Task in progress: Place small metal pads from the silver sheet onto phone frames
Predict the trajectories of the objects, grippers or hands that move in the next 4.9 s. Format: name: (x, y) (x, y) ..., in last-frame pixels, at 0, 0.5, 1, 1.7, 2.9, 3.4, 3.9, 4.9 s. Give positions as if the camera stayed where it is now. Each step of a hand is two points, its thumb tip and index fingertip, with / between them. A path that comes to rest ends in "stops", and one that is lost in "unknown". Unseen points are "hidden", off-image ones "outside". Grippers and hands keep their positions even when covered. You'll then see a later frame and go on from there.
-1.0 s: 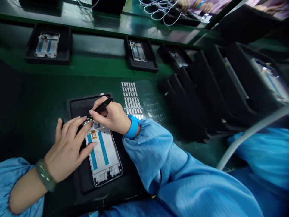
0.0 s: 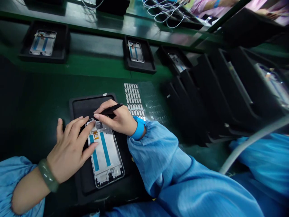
black tweezers: (110, 110) (110, 112) (111, 111) (101, 106) (109, 95) hidden hidden (166, 113)
black tray with phone frame: (104, 149) (104, 149) (104, 149) (104, 149) (106, 145) hidden hidden (62, 49)
black tray with phone frame: (45, 43) (45, 43) (45, 43) (45, 43) (45, 43) (20, 36) (16, 28) (112, 160)
left hand: (94, 141)/(94, 123) (95, 141)/(94, 123) (95, 142)/(95, 122) (95, 141)/(94, 123) (85, 107)/(80, 96) (42, 48)/(35, 43) (35, 39)/(35, 45) (122, 177)/(129, 171)
right hand: (95, 116)/(97, 112) (96, 119)/(96, 115) (97, 117)/(97, 113) (89, 112)/(91, 109) (111, 97)/(108, 91) unknown

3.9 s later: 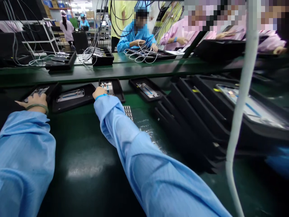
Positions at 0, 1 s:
black tray with phone frame: (38, 95) (93, 198)
left hand: (48, 97)/(48, 100) outside

